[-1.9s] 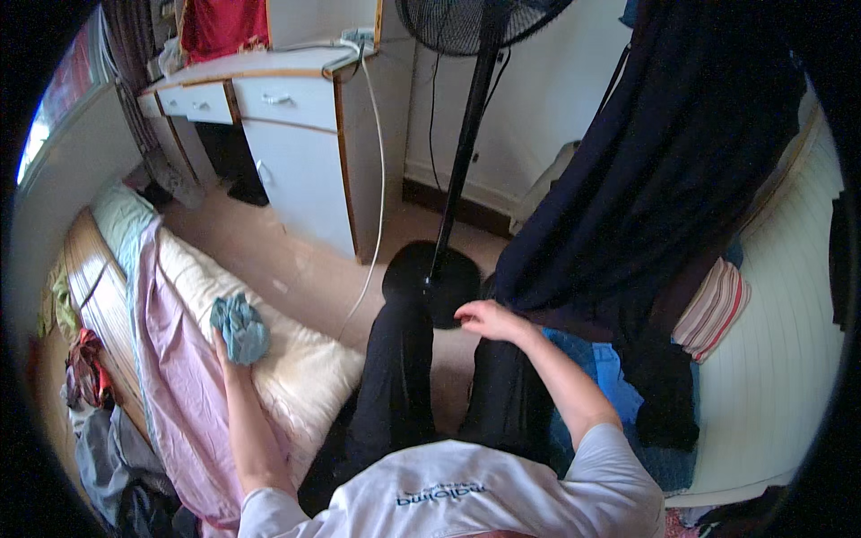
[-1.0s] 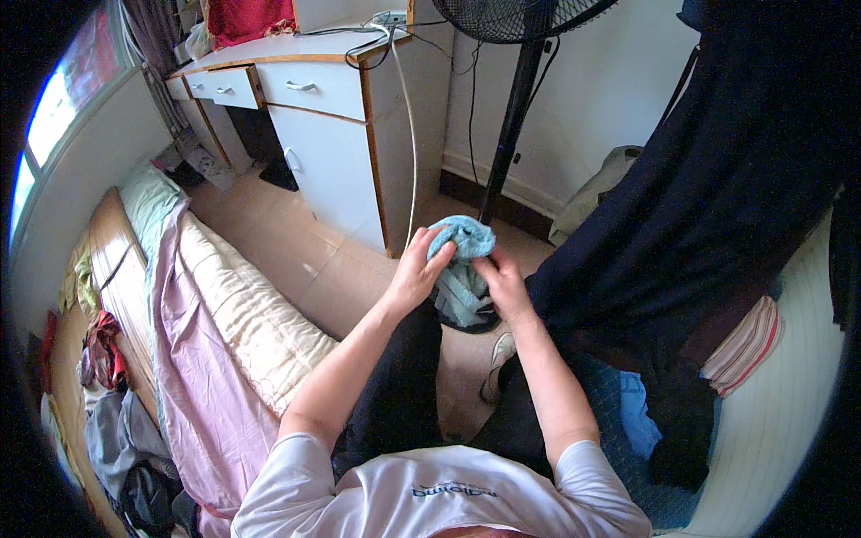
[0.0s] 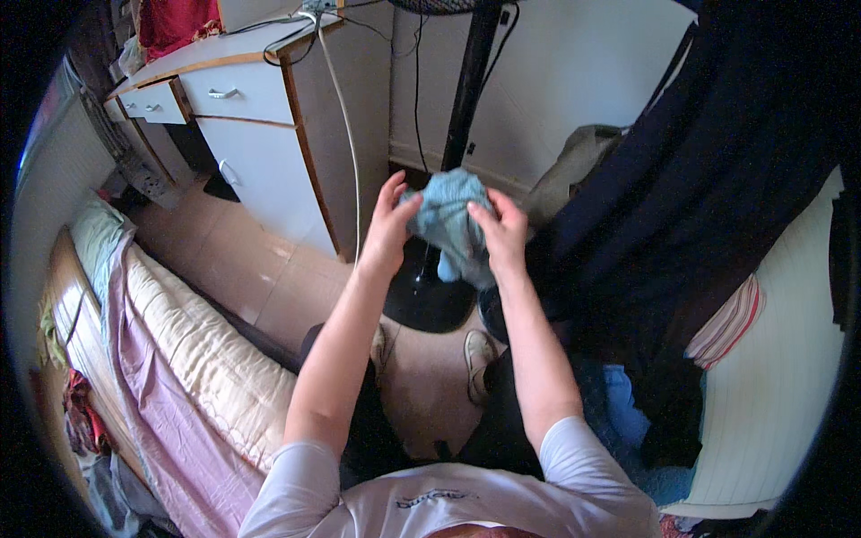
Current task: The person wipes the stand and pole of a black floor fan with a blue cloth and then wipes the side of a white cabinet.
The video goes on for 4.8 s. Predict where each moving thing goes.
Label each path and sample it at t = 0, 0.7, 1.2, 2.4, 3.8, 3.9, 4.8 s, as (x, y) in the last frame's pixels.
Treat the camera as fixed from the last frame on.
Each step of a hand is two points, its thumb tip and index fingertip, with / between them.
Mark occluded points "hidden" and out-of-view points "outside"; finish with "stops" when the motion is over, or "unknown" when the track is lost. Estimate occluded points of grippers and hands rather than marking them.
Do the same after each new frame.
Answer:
blue cloth: (452, 221) (409, 200) (475, 52) (480, 60) (474, 36) stops
black pedestal fan: (470, 83) (470, 83) (470, 83) (465, 107) (468, 92) stops
left hand: (417, 194)/(404, 177) (385, 171)/(398, 168) (465, 31)/(452, 19) (491, 54)/(483, 46) (498, 60)/(450, 33) stops
right hand: (470, 206)/(475, 191) (468, 195)/(458, 185) (509, 183)/(503, 175) (430, 176)/(446, 181) (568, 40)/(553, 42) (567, 42)/(549, 40) (575, 51)/(563, 53)

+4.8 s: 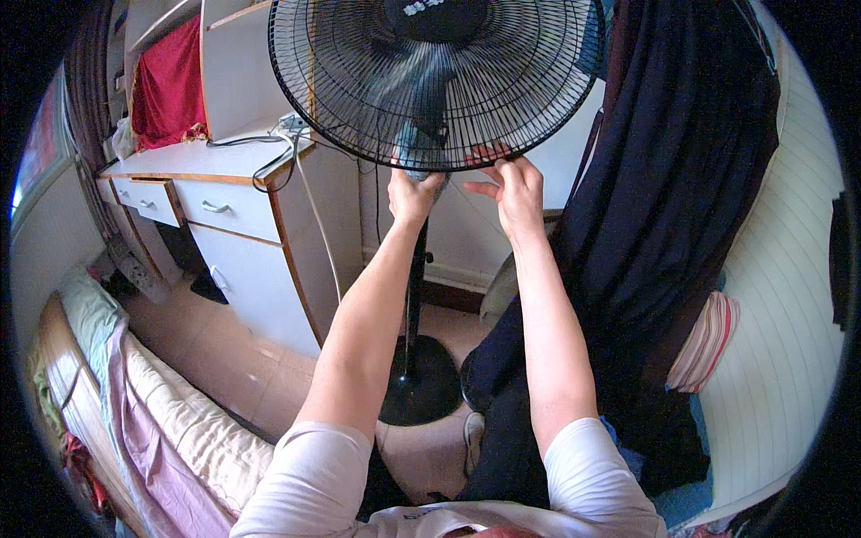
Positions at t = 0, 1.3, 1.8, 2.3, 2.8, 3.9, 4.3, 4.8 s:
blue cloth: (418, 152) (407, 192) (407, 192) (398, 192) (405, 198) (411, 193) (397, 252) (431, 163)
left hand: (441, 175)/(405, 154) (442, 211)/(396, 183) (439, 212)/(395, 179) (433, 208)/(398, 184) (432, 218)/(395, 193) (411, 174)/(416, 166) (416, 268)/(398, 236) (441, 171)/(406, 152)
right hand: (503, 161)/(493, 166) (429, 162)/(441, 146) (431, 163)/(443, 143) (417, 164)/(430, 150) (461, 257)/(464, 236) (444, 323)/(441, 313) (438, 310)/(438, 302) (428, 298)/(434, 284)

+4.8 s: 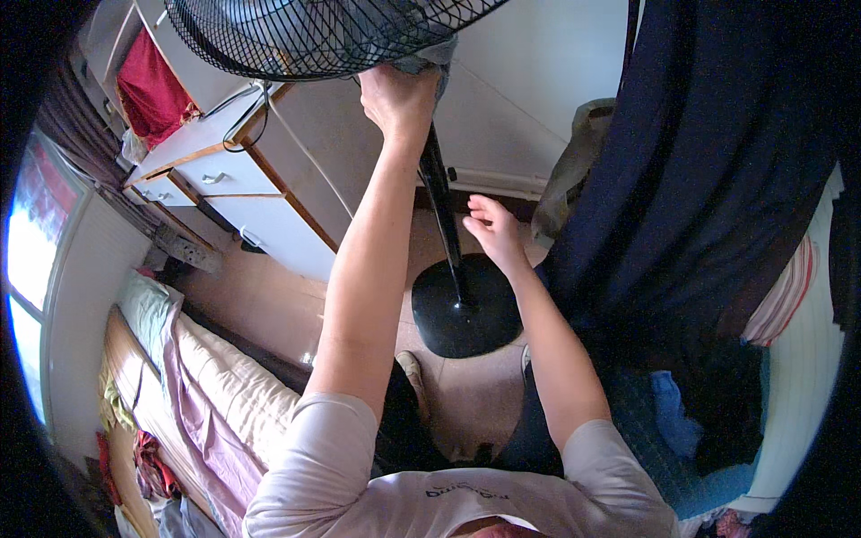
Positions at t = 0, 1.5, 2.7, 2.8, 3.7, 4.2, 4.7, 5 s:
blue cloth: (422, 56) (411, 161) (431, 227) (401, 226) (412, 224) (492, 186) (472, 192) (442, 231)
left hand: (438, 63)/(387, 52) (431, 159)/(427, 150) (427, 225)/(405, 203) (395, 206)/(398, 195) (417, 221)/(400, 208) (446, 217)/(432, 185) (467, 224)/(445, 184) (436, 216)/(430, 191)
right hand: (465, 220)/(471, 201) (434, 223)/(445, 186) (489, 219)/(483, 197) (492, 220)/(490, 196) (466, 214)/(467, 198) (502, 173)/(509, 162) (460, 192)/(472, 169) (443, 208)/(437, 185)

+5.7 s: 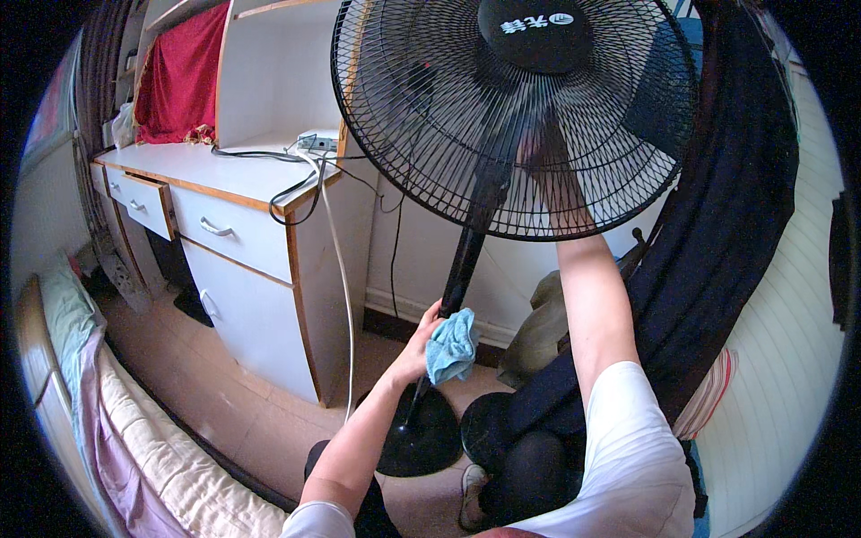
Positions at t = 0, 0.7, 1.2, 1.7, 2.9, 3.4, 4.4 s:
blue cloth: (452, 347) (451, 345) (454, 346) (435, 341) (444, 309) (486, 303) (441, 368)
black pedestal fan: (472, 242) (468, 246) (470, 248) (467, 247) (466, 286) stops
left hand: (462, 350)/(464, 327) (457, 348)/(453, 322) (458, 347)/(456, 324) (440, 337)/(431, 321) (397, 310)/(421, 310) (433, 329)/(427, 312) (428, 331)/(423, 314)
right hand: (548, 128)/(534, 125) (547, 116)/(536, 114) (546, 116)/(537, 114) (531, 207)/(528, 190) (434, 342)/(435, 334) (489, 305)/(487, 296) (442, 361)/(446, 350)

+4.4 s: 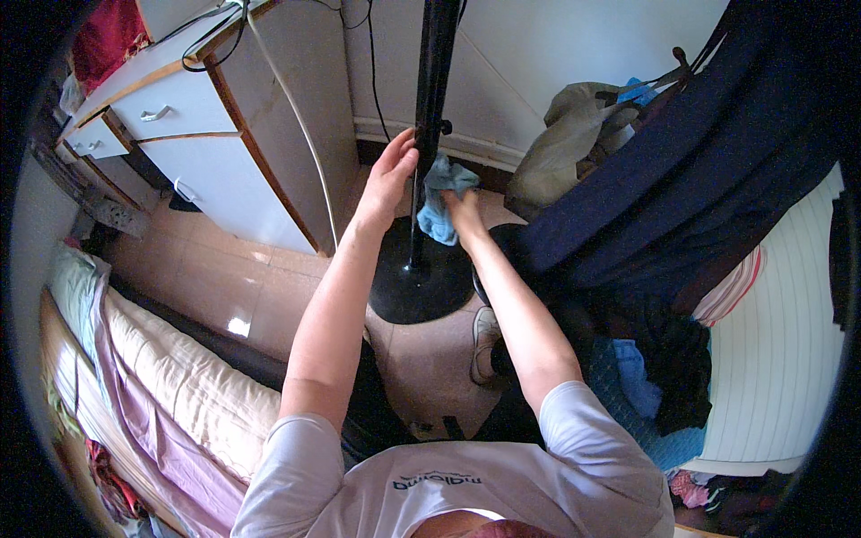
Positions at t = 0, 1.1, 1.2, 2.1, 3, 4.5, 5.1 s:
blue cloth: (443, 196) (448, 205) (453, 211) (490, 210) hidden (410, 163) (406, 188)
left hand: (416, 150)/(411, 131) (394, 163)/(420, 173) (426, 184)/(435, 184) (446, 205)/(442, 183) (479, 97)/(435, 45) (429, 168)/(416, 149) (424, 198)/(390, 179)
right hand: (442, 187)/(448, 175) (490, 181)/(461, 180) (498, 187)/(466, 183) (529, 175)/(497, 170) (518, 179)/(507, 167) (493, 177)/(484, 169) (503, 182)/(493, 174)

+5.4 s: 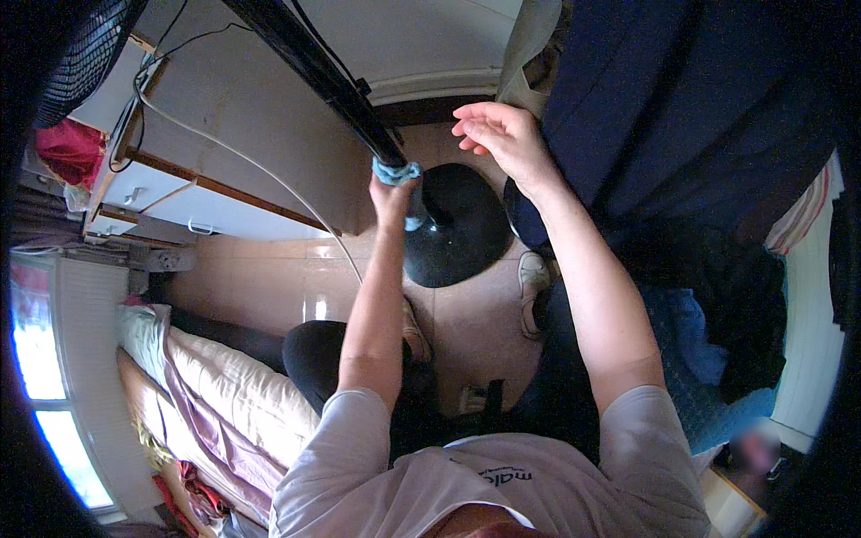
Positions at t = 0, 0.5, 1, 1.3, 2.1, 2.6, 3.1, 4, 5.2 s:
blue cloth: (398, 178) (370, 146) (372, 151) (371, 140) (380, 141) (361, 130) (365, 173) (400, 181) (365, 168)
left hand: (417, 174)/(397, 159) (358, 149)/(359, 114) (400, 147)/(371, 134) (400, 132)/(368, 122) (407, 137)/(377, 118) (377, 127)/(364, 86) (382, 164)/(382, 147) (323, 167)/(388, 169) (294, 164)/(309, 170)
right hand: (465, 121)/(454, 113) (445, 123)/(437, 116) (434, 121)/(426, 114) (433, 117)/(424, 111) (308, 53)/(321, 39) (294, 42)/(309, 37) (314, 41)/(316, 38) (376, 83)/(367, 85) (355, 72)/(340, 110)

